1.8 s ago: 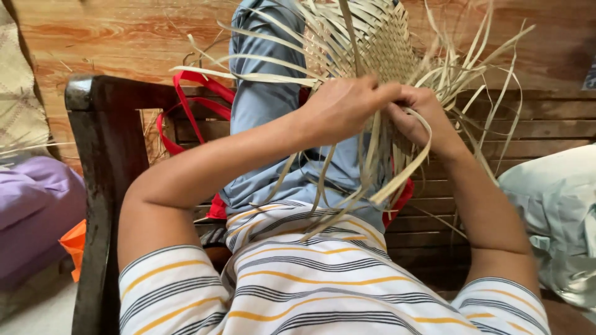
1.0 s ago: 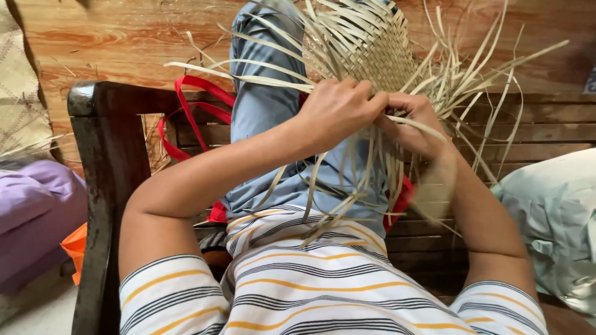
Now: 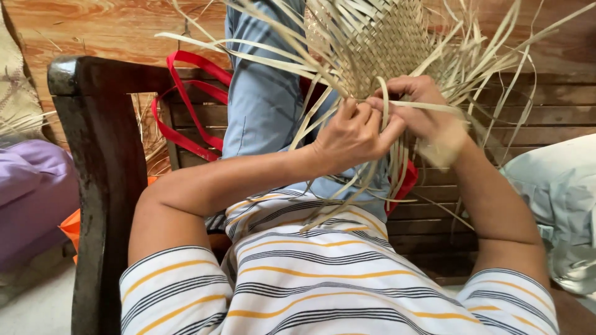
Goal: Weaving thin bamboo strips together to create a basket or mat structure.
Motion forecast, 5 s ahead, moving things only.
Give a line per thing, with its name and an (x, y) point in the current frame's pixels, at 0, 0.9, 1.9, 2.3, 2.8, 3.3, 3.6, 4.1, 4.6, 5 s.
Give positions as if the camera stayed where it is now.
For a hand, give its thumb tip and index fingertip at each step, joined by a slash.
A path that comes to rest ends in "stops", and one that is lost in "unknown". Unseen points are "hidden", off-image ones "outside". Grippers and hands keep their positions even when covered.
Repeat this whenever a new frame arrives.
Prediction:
partly woven bamboo strip basket: (384, 48) (382, 41) (380, 29) (378, 36) (379, 33) (388, 38) (385, 39) (381, 41) (381, 38) (386, 41)
left hand: (379, 117)/(390, 111) (379, 107)/(381, 105) (364, 85)/(368, 76) (364, 122)/(367, 116) (355, 88)/(352, 80) (375, 42)/(376, 20) (375, 126)/(375, 119) (363, 147)/(360, 150) (360, 90)/(369, 102) (358, 44)/(375, 40)
right hand: (369, 104)/(376, 105) (378, 105)/(374, 102) (379, 106)/(376, 94) (376, 93)/(378, 97) (370, 99)/(370, 100) (371, 112)/(371, 102) (371, 101)/(378, 105) (369, 97)/(378, 102) (373, 103)/(378, 106) (380, 97)/(383, 105)

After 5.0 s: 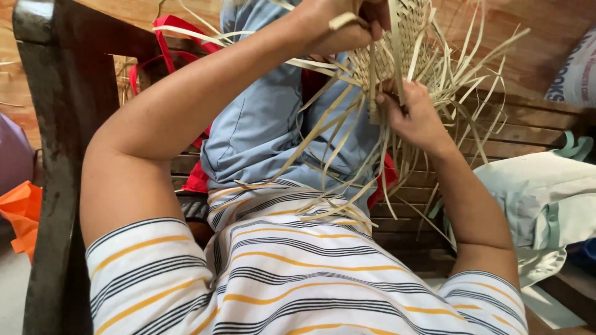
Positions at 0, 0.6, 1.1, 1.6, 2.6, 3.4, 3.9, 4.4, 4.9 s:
left hand: (365, 38)/(383, 36) (366, 24)/(364, 16) (365, 86)/(363, 86) (352, 87)/(360, 87) (393, 115)/(389, 110) (384, 80)/(385, 84) (381, 88)/(383, 86) (376, 76)/(378, 84) (375, 87)/(374, 83)
right hand: (378, 95)/(380, 103) (369, 105)/(375, 101) (364, 111)/(370, 99) (366, 112)/(378, 99) (376, 113)/(380, 105) (390, 96)/(394, 91) (392, 100)/(392, 92) (450, 118)/(464, 107) (396, 99)/(389, 94)

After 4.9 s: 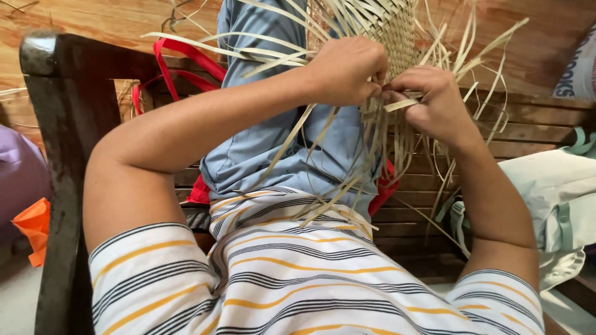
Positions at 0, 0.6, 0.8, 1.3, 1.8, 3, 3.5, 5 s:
partly woven bamboo strip basket: (378, 32) (387, 41) (388, 43) (391, 44) (385, 34) (380, 34) (378, 32) (387, 32)
left hand: (369, 88)/(368, 84) (381, 99)/(380, 93) (374, 106)/(373, 104) (359, 219)/(365, 207) (376, 91)/(373, 91) (363, 77)/(359, 75) (374, 91)/(373, 91) (356, 75)/(357, 71)
right hand: (390, 99)/(383, 94) (395, 97)/(384, 97) (385, 96)/(378, 96) (380, 99)/(376, 91) (380, 97)/(374, 90) (388, 102)/(375, 95) (379, 97)/(375, 94) (378, 106)/(369, 97)

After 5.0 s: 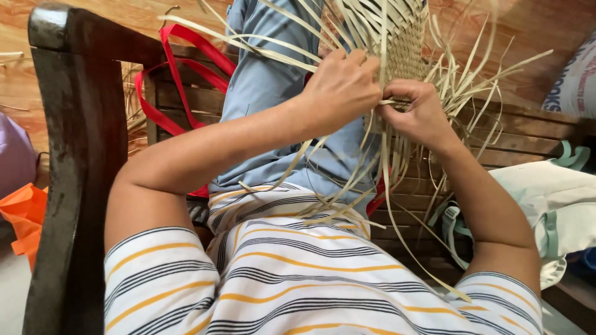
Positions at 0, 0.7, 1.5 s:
partly woven bamboo strip basket: (391, 41) (387, 49) (369, 30)
left hand: (359, 80)/(360, 76) (351, 135)/(357, 135) (365, 108)/(368, 101)
right hand: (378, 111)/(370, 102) (368, 107)/(382, 111) (373, 108)/(381, 91)

